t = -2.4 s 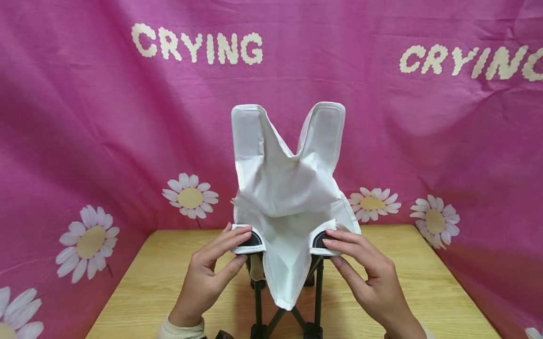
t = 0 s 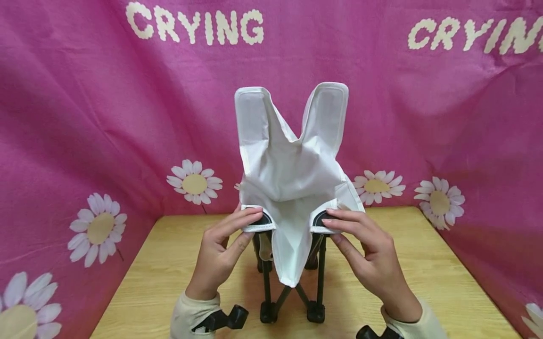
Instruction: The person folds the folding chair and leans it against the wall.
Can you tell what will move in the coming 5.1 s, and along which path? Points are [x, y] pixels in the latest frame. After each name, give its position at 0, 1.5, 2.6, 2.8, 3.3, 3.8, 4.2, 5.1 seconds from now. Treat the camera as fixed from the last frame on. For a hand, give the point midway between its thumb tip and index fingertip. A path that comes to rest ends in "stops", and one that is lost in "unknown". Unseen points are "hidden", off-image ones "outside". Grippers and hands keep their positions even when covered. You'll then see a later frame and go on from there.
right hand: [329, 227] [326, 226] [324, 225] [322, 225] [320, 224] [319, 223] [319, 224] [314, 223]

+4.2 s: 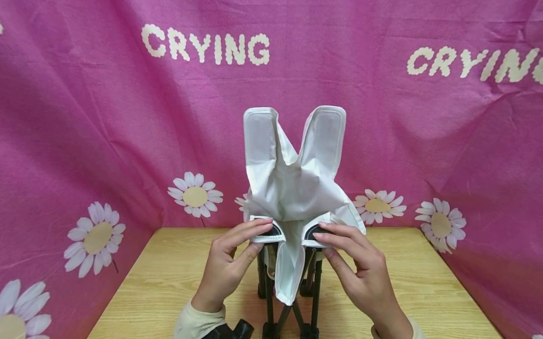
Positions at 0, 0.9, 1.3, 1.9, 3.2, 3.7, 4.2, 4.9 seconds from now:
right hand: [320, 240] [315, 239] [315, 239] [314, 237] [313, 237] [321, 236] [332, 243] [325, 267]

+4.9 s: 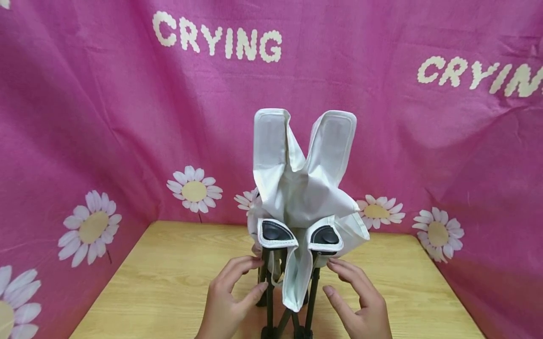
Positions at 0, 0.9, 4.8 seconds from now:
left hand: [269, 268] [272, 291] [274, 326]
right hand: [328, 270] [318, 287] [306, 326]

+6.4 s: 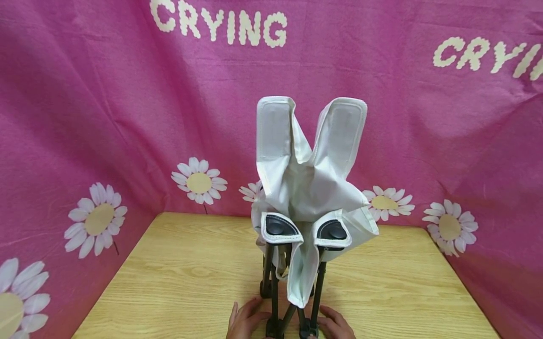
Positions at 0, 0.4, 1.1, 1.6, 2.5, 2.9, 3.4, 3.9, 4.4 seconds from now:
white folding chair with black legs: [304, 214] [303, 212] [304, 209] [303, 207] [302, 201] [301, 198] [301, 195] [300, 191] [300, 189]
right hand: [309, 319] [310, 316] [308, 316] [308, 314] [308, 305] [309, 302] [310, 299] [309, 293] [308, 289]

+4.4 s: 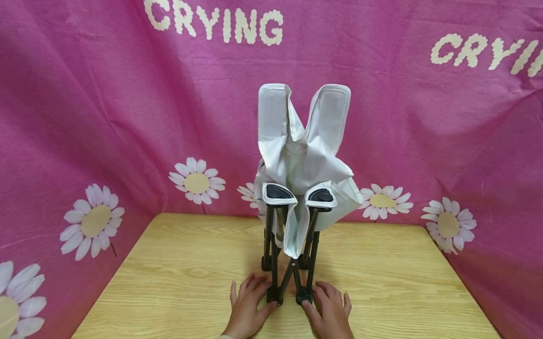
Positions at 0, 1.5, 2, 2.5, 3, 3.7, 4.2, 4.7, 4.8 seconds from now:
white folding chair with black legs: [299, 188] [298, 181] [297, 178] [297, 176] [297, 174] [297, 172] stops
left hand: [278, 288] [278, 277] [278, 273] [278, 269] [278, 267] [278, 264] [278, 262] stops
right hand: [307, 289] [308, 277] [307, 273] [307, 270] [307, 269] [307, 265] [307, 263] stops

